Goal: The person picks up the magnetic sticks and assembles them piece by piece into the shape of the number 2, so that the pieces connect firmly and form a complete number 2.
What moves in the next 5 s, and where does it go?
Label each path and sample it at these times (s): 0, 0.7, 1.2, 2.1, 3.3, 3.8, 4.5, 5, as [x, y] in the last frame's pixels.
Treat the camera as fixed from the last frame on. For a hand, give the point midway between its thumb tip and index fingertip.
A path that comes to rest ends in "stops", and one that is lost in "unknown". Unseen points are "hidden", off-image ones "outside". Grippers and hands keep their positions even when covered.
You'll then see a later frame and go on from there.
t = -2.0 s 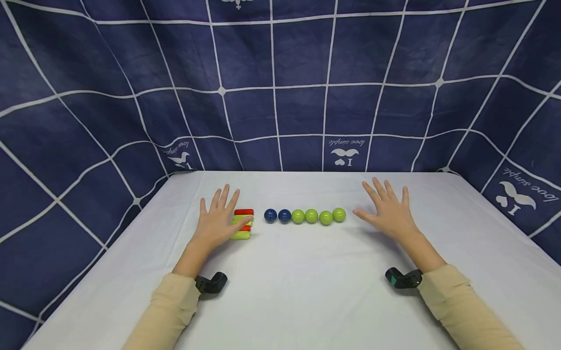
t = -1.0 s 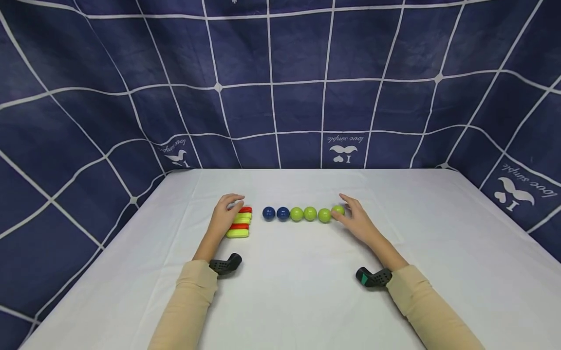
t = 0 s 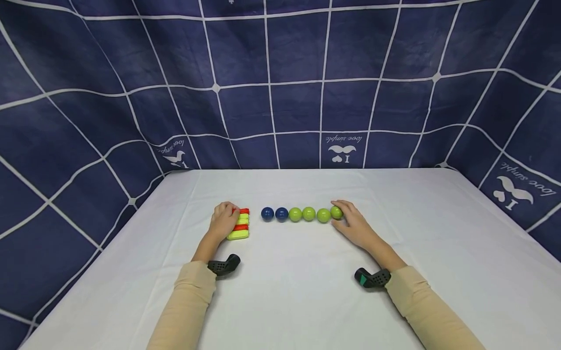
red magnetic stick: [243, 211] [237, 200] [291, 208] [305, 234] stops
green magnetic ball: [337, 213] [339, 215] [338, 212] [330, 227] [324, 230] stops
blue magnetic ball: [267, 214] [267, 214] [267, 214] [267, 214] [267, 214] [267, 214] [268, 212] [293, 222]
left hand: [233, 212] [231, 200] [289, 208] [304, 236] [296, 225] [265, 209] [269, 212] [294, 225]
right hand: [330, 213] [334, 215] [335, 213] [324, 229] [317, 232] stops

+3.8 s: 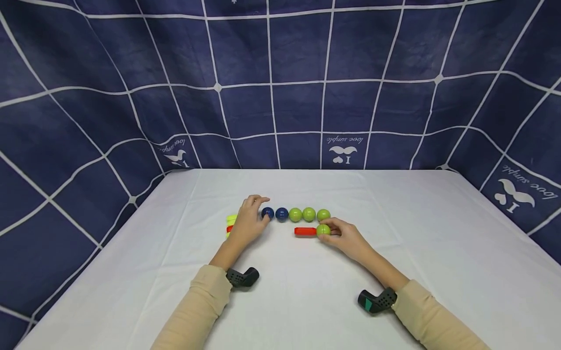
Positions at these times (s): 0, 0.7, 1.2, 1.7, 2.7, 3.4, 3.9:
blue magnetic ball: [267, 214] [268, 212] [293, 222] [291, 231] [286, 230] stops
left hand: [265, 209] [270, 212] [294, 225] [293, 236] [289, 234] [248, 211] [240, 217]

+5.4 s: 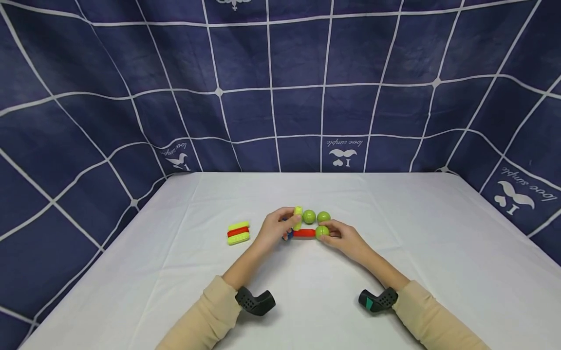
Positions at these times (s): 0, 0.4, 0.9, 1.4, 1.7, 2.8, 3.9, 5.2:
yellow-green magnetic stick: [297, 218] [324, 248] stops
blue magnetic ball: [282, 217] [282, 217] [282, 217] [282, 217] [282, 217] [278, 216] [316, 247] [326, 265]
left hand: [298, 216] [325, 250] [324, 252] [324, 253] [321, 254] [279, 216] [320, 250] [328, 272]

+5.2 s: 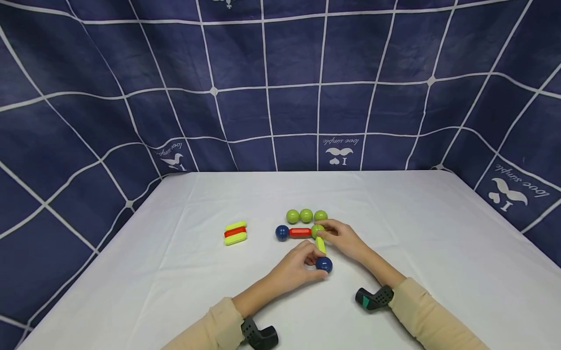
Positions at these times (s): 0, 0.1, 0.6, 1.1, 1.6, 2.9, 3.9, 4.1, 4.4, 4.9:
yellow-green magnetic stick: [235, 226] [235, 226] [235, 226] [237, 225] [238, 224] [271, 225] [304, 264] stops
left hand: [325, 271] [326, 270] [318, 254] [265, 216] [233, 223] [268, 230] [301, 272] [302, 272] [303, 265] [284, 219]

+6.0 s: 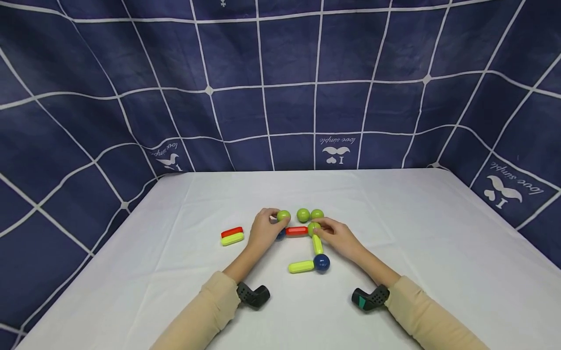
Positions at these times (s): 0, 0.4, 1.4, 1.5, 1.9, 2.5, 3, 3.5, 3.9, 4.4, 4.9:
green magnetic ball: [283, 217] [282, 235] [281, 265] [281, 265] [281, 264] stops
red magnetic stick: [231, 231] [231, 231] [231, 231] [231, 231] [231, 231] [233, 230] [234, 229] [236, 226] [243, 219] [263, 246] [265, 252]
left hand: [283, 218] [282, 237] [290, 274] [290, 274] [290, 271] [255, 227] [238, 231] [239, 227] [246, 220] [265, 234] [267, 251]

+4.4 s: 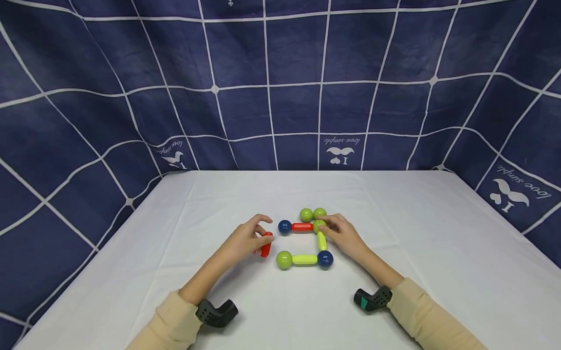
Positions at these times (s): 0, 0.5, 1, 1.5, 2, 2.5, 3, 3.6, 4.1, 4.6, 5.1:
red magnetic stick: [266, 245] [268, 251] [270, 269] [283, 282] [279, 278] stops
green magnetic ball: [320, 214] [320, 214] [320, 214] [320, 214] [320, 214] [320, 214] [319, 215] [317, 218] [294, 267] [278, 305] [277, 297]
left hand: [269, 233] [270, 250] [272, 260] [284, 266] [289, 264] [294, 263] [293, 262] [291, 262] [287, 256] stops
right hand: [316, 225] [315, 225] [315, 225] [315, 225] [316, 225] [325, 215] [316, 211] [311, 218] [286, 273] [270, 316] [268, 307]

